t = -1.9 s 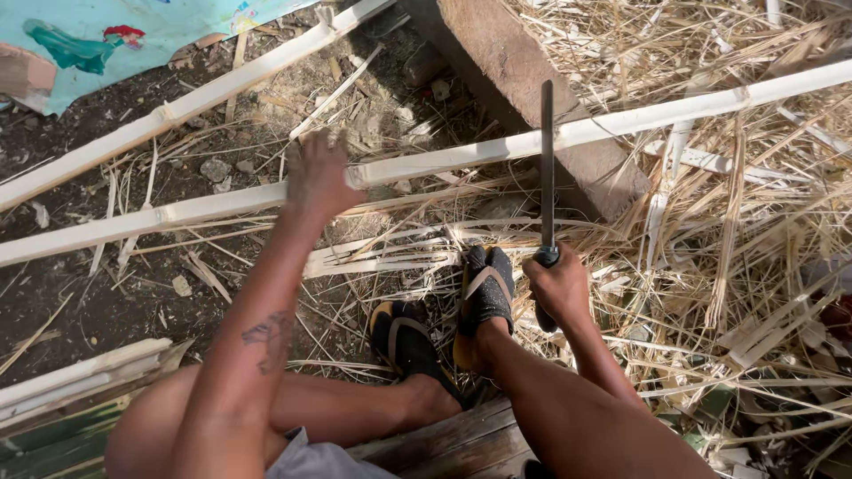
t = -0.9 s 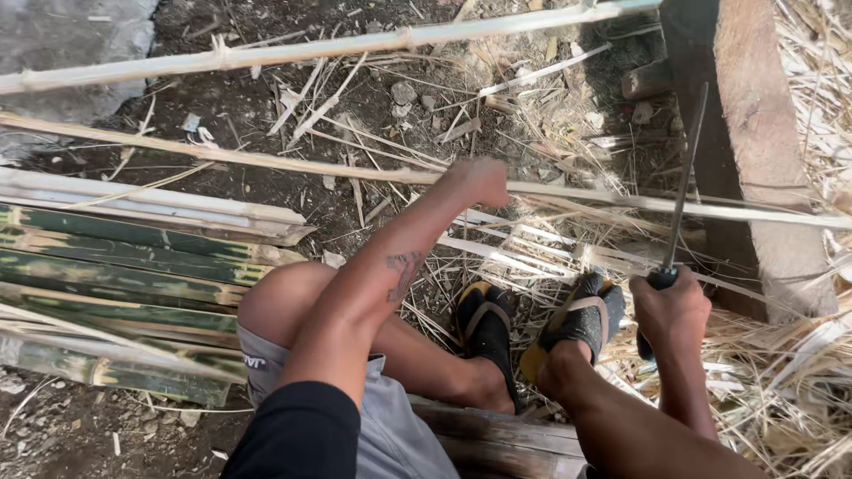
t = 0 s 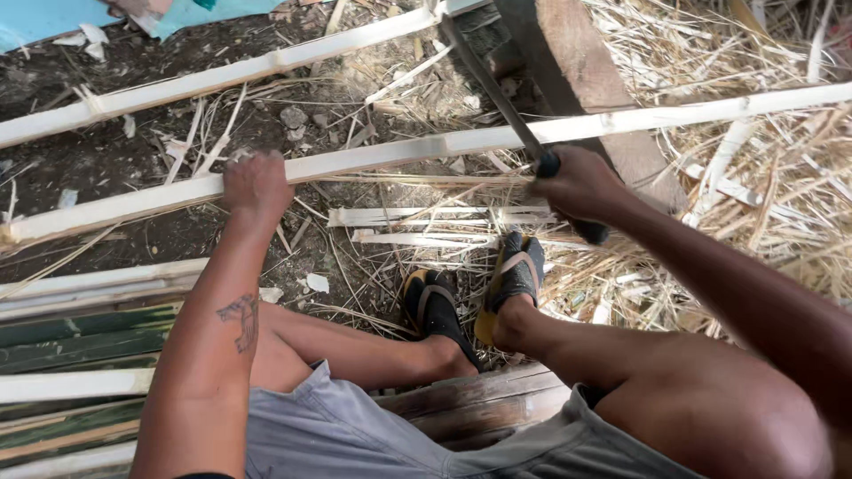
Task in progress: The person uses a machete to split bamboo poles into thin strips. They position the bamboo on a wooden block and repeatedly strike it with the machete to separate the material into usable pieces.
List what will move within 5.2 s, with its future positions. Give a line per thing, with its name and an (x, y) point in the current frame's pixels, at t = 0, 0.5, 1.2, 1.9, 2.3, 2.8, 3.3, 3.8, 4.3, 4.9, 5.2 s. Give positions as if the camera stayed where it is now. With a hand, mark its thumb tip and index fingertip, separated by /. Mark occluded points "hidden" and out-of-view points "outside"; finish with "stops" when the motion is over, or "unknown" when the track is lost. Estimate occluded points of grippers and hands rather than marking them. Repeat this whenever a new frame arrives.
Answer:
machete with dark handle: (520, 130) (547, 138) (521, 176) (392, 191) (481, 167) (427, 196) (377, 187) (423, 179) (361, 211) (465, 176) (476, 157)
long pale split bamboo strip: (439, 148) (535, 141) (572, 145) (576, 139) (575, 136) (577, 153) (574, 139) (583, 146) (588, 132) (593, 136) (594, 125)
left hand: (285, 184)/(271, 176) (457, 175)/(433, 120) (413, 180)/(400, 163) (503, 163)/(510, 149) (547, 150)/(554, 126) (554, 155)/(559, 130) (554, 152)/(567, 127) (559, 152)/(576, 129) (566, 144)/(574, 121) stops
right hand: (526, 194)/(542, 190) (530, 186)/(541, 190) (497, 226)/(508, 222) (403, 232)/(408, 226) (448, 219)/(452, 219) (422, 229)/(426, 224) (392, 234)/(393, 232) (415, 221)/(416, 221) (383, 257)/(390, 255) (466, 211)/(470, 219) (429, 223)/(433, 224)

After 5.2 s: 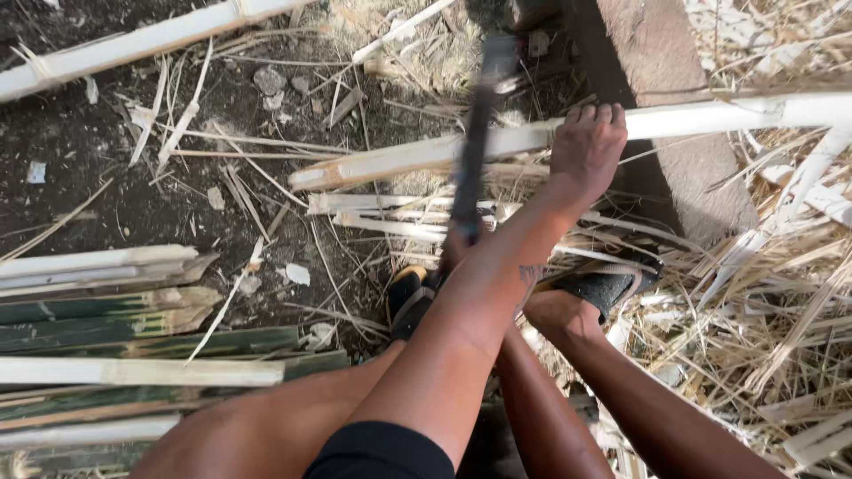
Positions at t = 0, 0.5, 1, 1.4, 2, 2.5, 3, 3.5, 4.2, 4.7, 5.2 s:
machete with dark handle: (471, 166) (359, 200) (306, 226) (333, 245) (432, 182) (462, 159) (496, 149) (425, 170) (333, 197) (300, 216) (436, 171)
long pale split bamboo strip: (639, 122) (626, 131) (642, 124) (651, 130) (641, 148) (609, 110) (615, 113) (612, 116) (615, 129) (609, 122) (610, 122)
left hand: (601, 144)/(611, 114) (602, 143)/(612, 113) (614, 142)/(624, 113) (619, 152)/(625, 133) (590, 159)/(573, 157) (551, 123)/(561, 100) (566, 125)/(578, 98) (571, 130)/(580, 102) (572, 130)/(592, 102) (577, 133)/(583, 117) (578, 136)/(582, 125)
right hand: (406, 248)/(415, 246) (414, 252)/(420, 247) (463, 246)/(469, 241) (460, 252)/(469, 245) (439, 277)/(450, 261) (440, 240)/(444, 231) (479, 218)/(473, 216) (435, 222)/(440, 221) (352, 236)/(362, 231) (320, 257)/(328, 245) (399, 215)/(409, 212)

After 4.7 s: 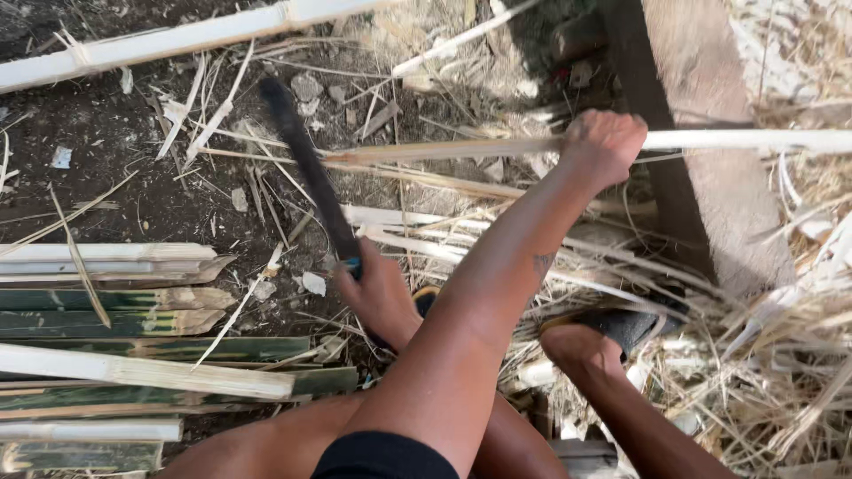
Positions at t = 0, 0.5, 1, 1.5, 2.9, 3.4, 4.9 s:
machete with dark handle: (330, 210) (475, 175) (387, 181) (454, 162) (326, 220) (453, 171) (335, 181)
long pale split bamboo strip: (659, 140) (660, 140) (661, 132) (670, 120) (658, 119) (658, 122) (654, 137)
left hand: (623, 148)/(631, 132) (624, 151)/(629, 140) (614, 144)/(620, 141) (625, 120)/(623, 123) (611, 116)/(625, 92) (589, 154)/(598, 110) (623, 150)/(643, 126)
right hand: (348, 255)/(356, 243) (432, 218)/(442, 215) (374, 233)/(384, 228) (428, 219)/(435, 216) (355, 271)/(366, 265) (464, 243)/(467, 247) (358, 235)/(371, 225)

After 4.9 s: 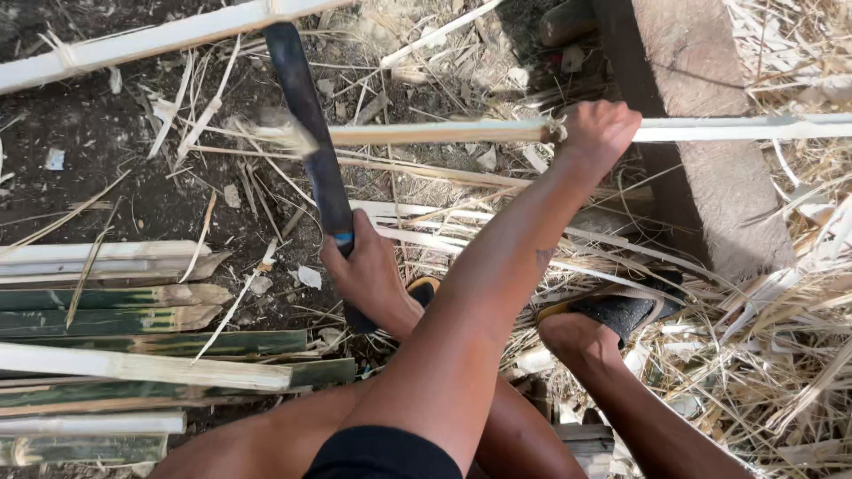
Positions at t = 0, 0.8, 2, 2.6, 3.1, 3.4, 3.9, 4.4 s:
machete with dark handle: (326, 180) (479, 156) (417, 145) (503, 207) (579, 283) (604, 276) (674, 288) (706, 298)
long pale split bamboo strip: (652, 130) (657, 123) (657, 115) (742, 174) (847, 265) (851, 219) (793, 235) (754, 244)
left hand: (622, 144)/(643, 120) (628, 123)/(630, 124) (625, 127)/(622, 125) (649, 168)/(678, 114) (467, 141)/(457, 112) (399, 206)/(375, 190) (523, 245)/(517, 224) (504, 264)/(489, 255)
right hand: (350, 233)/(363, 223) (467, 224)/(476, 220) (356, 207)/(366, 198) (469, 304)/(481, 283) (578, 372)/(601, 320) (597, 353)/(638, 334) (659, 374)/(713, 348) (674, 376)/(689, 349)

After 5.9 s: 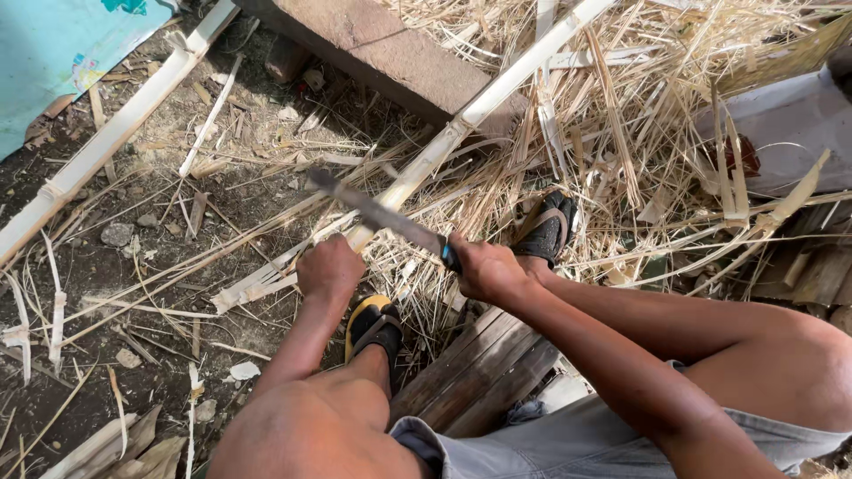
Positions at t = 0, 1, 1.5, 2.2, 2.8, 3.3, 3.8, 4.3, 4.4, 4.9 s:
machete with dark handle: (406, 229) (383, 217) (349, 259) (465, 142) (488, 130) (466, 142) (475, 142) (486, 125) (487, 119) (504, 117)
long pale split bamboo strip: (473, 114) (450, 123) (433, 137) (421, 137) (417, 143) (416, 139) (410, 156) (396, 149) (399, 140) (399, 148)
left hand: (341, 256)/(337, 262) (302, 286)/(291, 285) (293, 290)/(278, 289) (267, 309)/(250, 303) (274, 307)/(258, 303) (284, 283)/(271, 285) (266, 295)/(253, 300) (245, 293)/(222, 299) (265, 265)/(227, 260) (235, 282)/(200, 272)
right hand: (479, 243)/(471, 221) (447, 246)/(438, 230) (445, 253)/(433, 231) (494, 195)/(503, 173) (484, 191)/(509, 191) (464, 202)/(488, 199) (485, 185)/(507, 176) (502, 164)/(531, 163) (490, 164)/(517, 170) (512, 157)/(541, 153)

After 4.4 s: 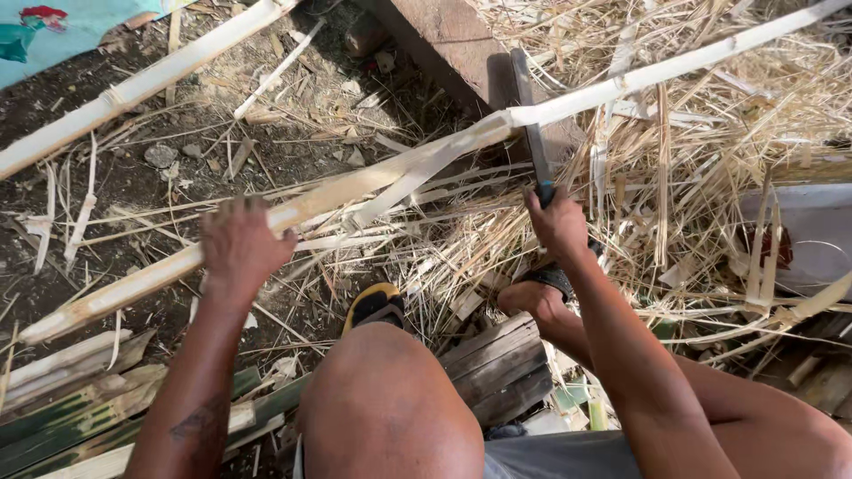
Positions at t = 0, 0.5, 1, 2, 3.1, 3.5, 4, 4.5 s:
machete with dark handle: (537, 149) (553, 151) (545, 144) (463, 186) (461, 188) (454, 207) (540, 156) (462, 206)
long pale split bamboo strip: (453, 145) (450, 152) (460, 151) (459, 170) (465, 160) (450, 179) (446, 173) (446, 182)
left hand: (291, 230)/(257, 215) (260, 238)/(229, 220) (312, 213)/(300, 213) (331, 231)/(312, 246) (366, 205)/(360, 195) (351, 233)/(333, 223) (354, 223)/(342, 200) (335, 235)/(321, 233)
right hand: (528, 192)/(551, 204) (552, 190)/(579, 195) (548, 195)/(572, 200) (503, 240)/(517, 218) (516, 241)/(521, 213) (508, 244)/(513, 243) (542, 221)/(551, 208) (512, 255)/(515, 229)

